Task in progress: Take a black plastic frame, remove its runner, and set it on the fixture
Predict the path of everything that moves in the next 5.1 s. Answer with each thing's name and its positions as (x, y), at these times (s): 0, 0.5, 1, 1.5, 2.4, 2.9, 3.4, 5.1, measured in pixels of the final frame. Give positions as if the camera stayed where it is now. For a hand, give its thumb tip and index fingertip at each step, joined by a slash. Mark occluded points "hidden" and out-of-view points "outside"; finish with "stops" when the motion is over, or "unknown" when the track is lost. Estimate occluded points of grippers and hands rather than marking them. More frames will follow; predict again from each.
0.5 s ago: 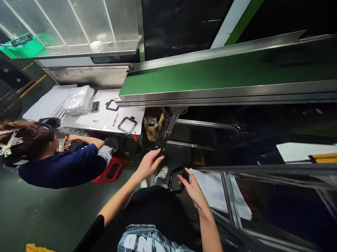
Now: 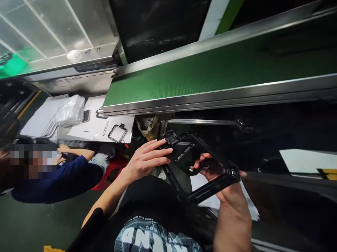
black plastic frame: (202, 168) (202, 138) (188, 135) (160, 140) outside outside hidden hidden
black plastic frame: (176, 150) (181, 130) (170, 129) (149, 124) (173, 134) (168, 135) (172, 135) (170, 140)
left hand: (161, 161)/(169, 161) (165, 131)/(158, 105) (147, 119)/(160, 122) (141, 118)/(158, 129) (171, 136)/(173, 139) (171, 138)/(171, 137) (167, 131)/(175, 133) (161, 135)/(170, 127)
right hand: (236, 169)/(205, 157) (222, 165)/(211, 160) (198, 156)/(195, 155) (183, 151)/(175, 149) outside outside outside outside

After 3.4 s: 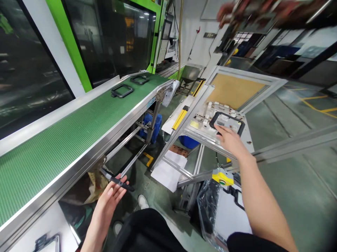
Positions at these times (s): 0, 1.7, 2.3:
black plastic frame: (118, 182) (121, 187) (123, 188)
left hand: (111, 185)/(119, 176) (110, 194)/(111, 175) (111, 195)/(112, 176)
right hand: (217, 134)/(214, 126) (210, 131)/(214, 127) (219, 129)/(219, 127)

